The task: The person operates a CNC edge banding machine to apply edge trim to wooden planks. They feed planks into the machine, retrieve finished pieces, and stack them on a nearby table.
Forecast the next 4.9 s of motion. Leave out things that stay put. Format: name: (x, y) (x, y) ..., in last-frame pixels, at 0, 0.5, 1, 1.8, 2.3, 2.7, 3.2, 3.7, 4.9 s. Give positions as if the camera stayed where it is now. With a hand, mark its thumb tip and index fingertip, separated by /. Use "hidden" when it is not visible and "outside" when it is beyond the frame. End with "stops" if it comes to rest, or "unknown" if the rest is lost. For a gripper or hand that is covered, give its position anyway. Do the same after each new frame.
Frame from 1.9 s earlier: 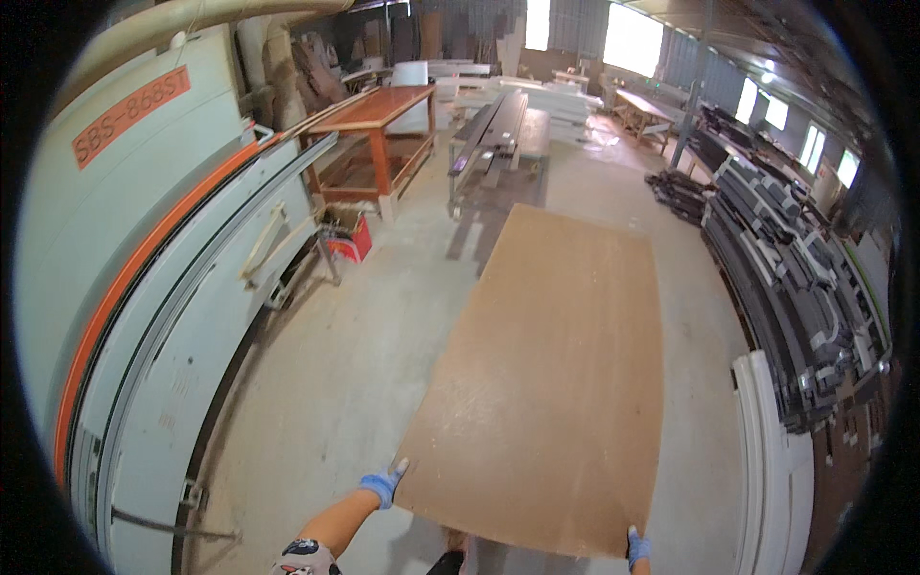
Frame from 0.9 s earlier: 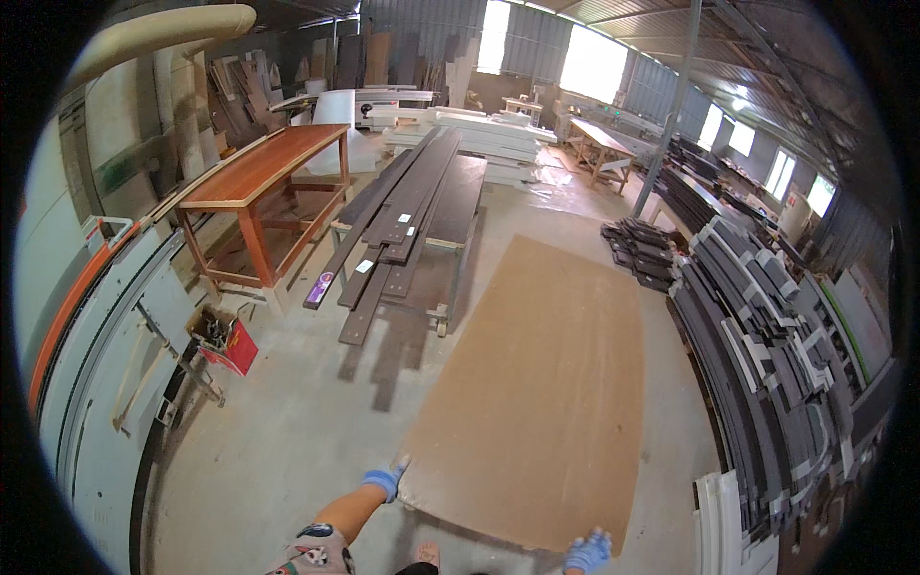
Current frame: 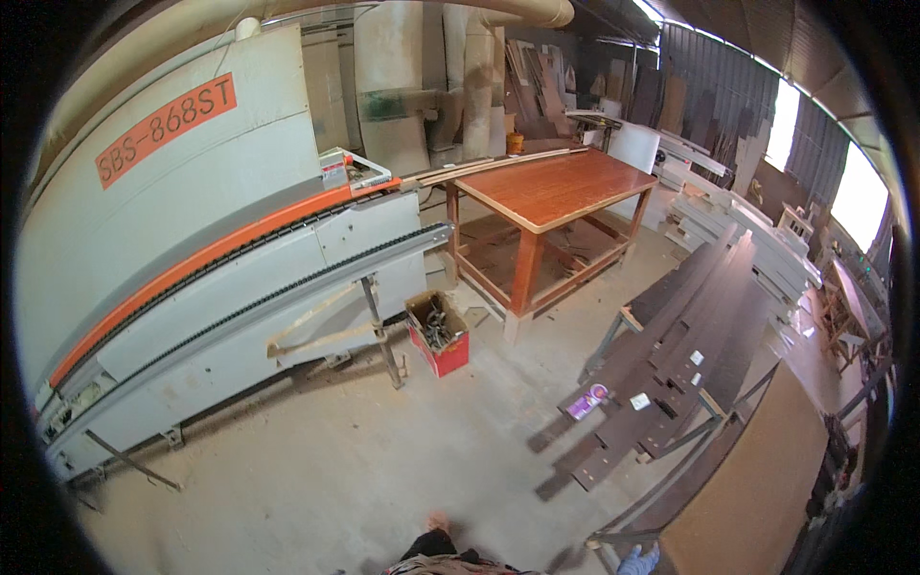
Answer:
tan-topped wheeled table: (755, 486) (785, 460) stops
pair of dark brown planks: hidden (492, 167) (492, 167) (492, 167) (475, 180) (464, 192) (484, 191) (518, 207) (543, 257)
left hand: (357, 563)/(345, 552) (429, 420)/(424, 409) (482, 326)/(480, 314) (543, 205)/(537, 194) (484, 178)/(472, 167) (465, 179)/(452, 171) (502, 173)/(492, 164) (530, 185)/(521, 179) (574, 205)/(574, 197)
right hand: (635, 546)/(655, 543) (571, 428)/(588, 416) (559, 357)/(571, 353) (627, 302)/(634, 302) (634, 251)/(637, 248) (625, 232)/(627, 228) (617, 216)/(619, 213) (612, 206)/(613, 204) (621, 208)/(616, 204)

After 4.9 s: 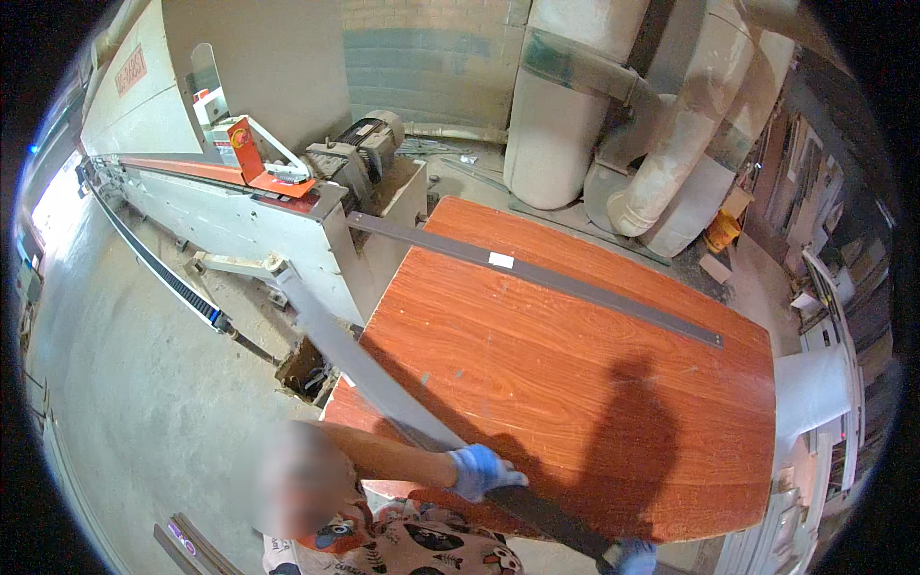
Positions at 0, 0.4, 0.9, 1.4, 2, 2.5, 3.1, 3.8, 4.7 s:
pair of dark brown planks: (453, 448) outside outside outside hidden hidden hidden hidden hidden
dark brown labelled plank: (539, 273) (539, 273) (539, 273) (539, 273) (539, 273) (551, 279) (604, 373) (688, 548) outside
left hand: (476, 498)/(523, 479) outside outside outside (597, 477)/(621, 446) (515, 293)/(515, 257) (564, 390)/(575, 358) (641, 539)/(673, 521) (728, 547)/(742, 540)
right hand: (603, 553)/(616, 534) outside outside outside outside outside outside outside outside

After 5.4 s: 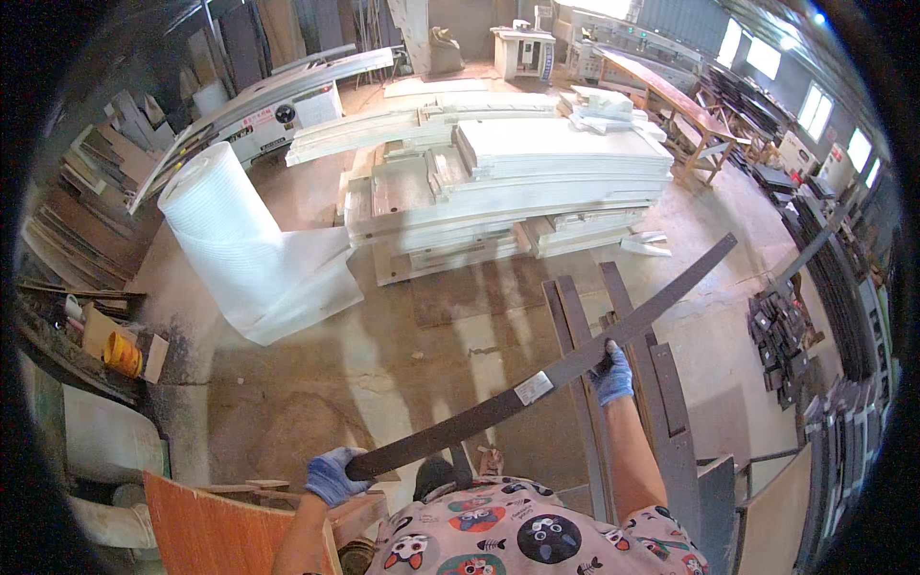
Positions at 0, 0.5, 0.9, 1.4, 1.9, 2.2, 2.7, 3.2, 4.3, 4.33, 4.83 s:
dark brown labelled plank: (561, 374) (514, 236) (537, 159) (575, 129) (574, 140) (574, 140) hidden hidden hidden hidden hidden
left hand: (376, 482)/(363, 457) (386, 344)/(375, 327) (446, 232)/(438, 222) (502, 158)/(491, 140) (461, 311)/(462, 298) (454, 291)/(461, 293) (510, 366)/(521, 369) (527, 463)/(539, 466) outside outside outside
right hand: (609, 342)/(602, 341) (483, 269)/(483, 272) (515, 289)/(515, 289) (550, 321)/(551, 322) (485, 362)/(486, 375) (494, 361)/(497, 372) (456, 476)/(455, 486) (412, 571)/outside outside outside unknown

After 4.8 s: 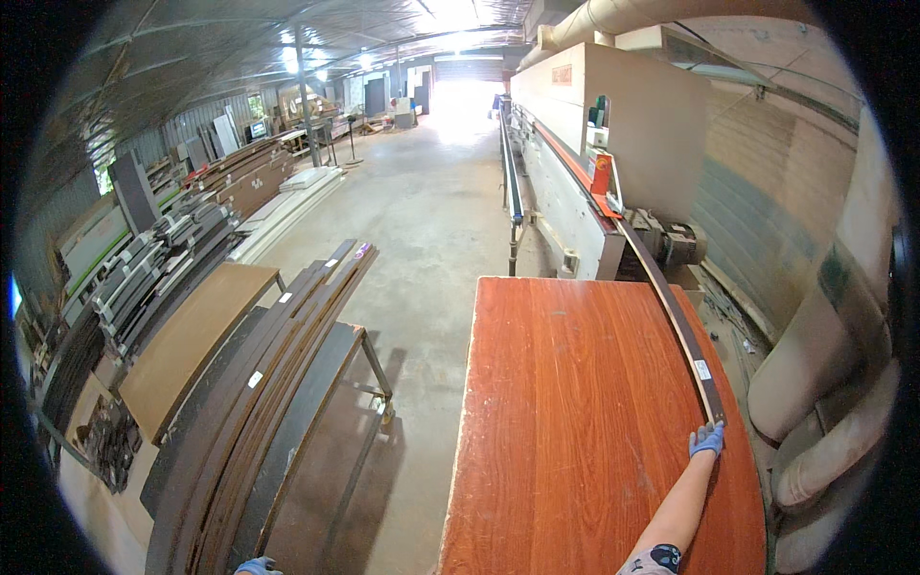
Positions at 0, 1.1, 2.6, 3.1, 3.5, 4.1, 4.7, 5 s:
dark brown labelled plank: (664, 295) (558, 447) (221, 406) (220, 388) (218, 380) stops
left hand: outside/(285, 568) (558, 476)/(563, 483) (204, 442)/(215, 445) (232, 432)/(225, 425) (241, 445)/(216, 422) (247, 443)/(230, 425) (249, 443)/(231, 426) (265, 463)/(250, 438)
right hand: (723, 419)/(709, 420) outside (498, 451)/(520, 433) (504, 456)/(523, 437) (499, 456)/(520, 438) (518, 442)/(536, 426) (512, 445)/(533, 433) (506, 447)/(520, 436)

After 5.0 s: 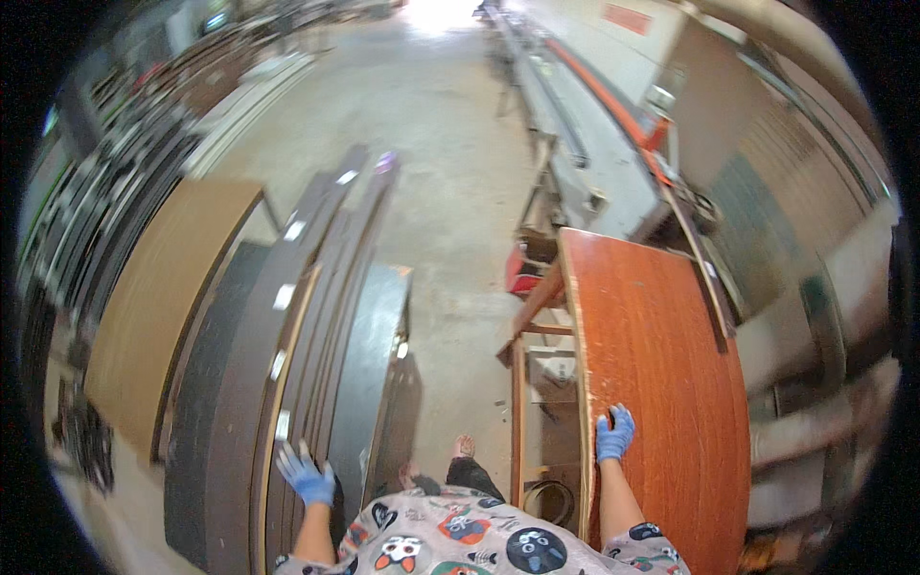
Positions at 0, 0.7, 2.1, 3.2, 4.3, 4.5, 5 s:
dark-topped wheeled table: (280, 395) (280, 395) (280, 395) (280, 395) (280, 395) (280, 395) (274, 432)
dark brown labelled plank: (693, 252) (693, 252) (695, 331) (373, 361) (286, 498) stops
left hand: (327, 464)/(306, 441) (430, 420)/(414, 402) (445, 416)/(433, 403) (386, 404)/(379, 391) (357, 548)/(360, 557) outside outside
right hand: (604, 421)/(615, 411) (694, 378)/(716, 372) (667, 505)/(693, 489) (487, 393)/(468, 363) (306, 414)/(276, 402) (347, 406)/(324, 386) (368, 413)/(391, 386)

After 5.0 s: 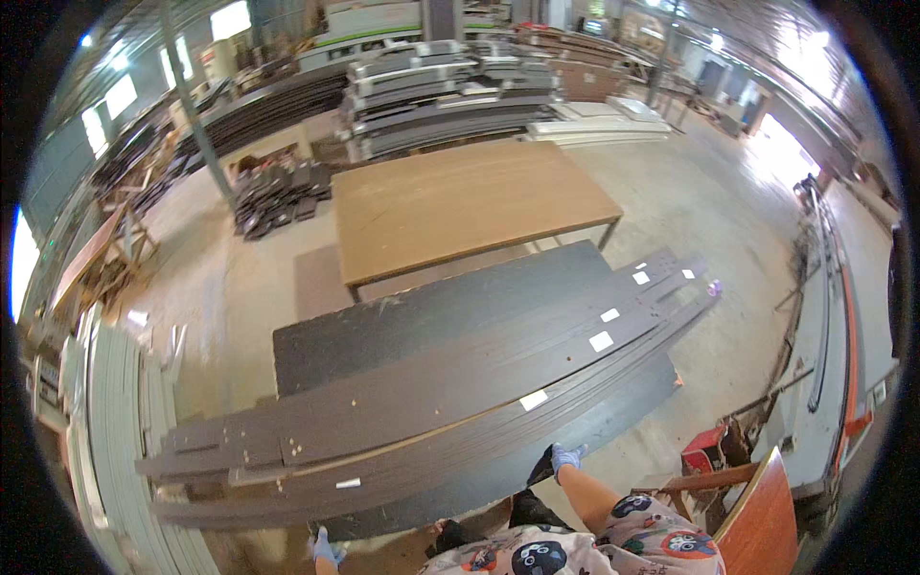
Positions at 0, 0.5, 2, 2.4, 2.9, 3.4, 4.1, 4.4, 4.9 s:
dark-topped wheeled table: (467, 388) (470, 391) (569, 347) (570, 346) (594, 333) (599, 318) (612, 328) (620, 316) (615, 312)
left hand: (324, 533)/(315, 540) (332, 516)/(318, 524) (547, 469)/(536, 454) (410, 501)/(410, 481) (360, 466)/(361, 451) (415, 406)/(411, 398) (544, 348)/(551, 335) (561, 340)/(572, 328) (556, 334)/(569, 327)
right hand: (548, 443)/(580, 441) (547, 446)/(586, 446) (528, 527)/(535, 521) (489, 501)/(490, 500) (522, 504)/(537, 511) (539, 472)/(550, 480) (560, 423)/(566, 424) (562, 413)/(567, 418) (567, 401)/(567, 408)

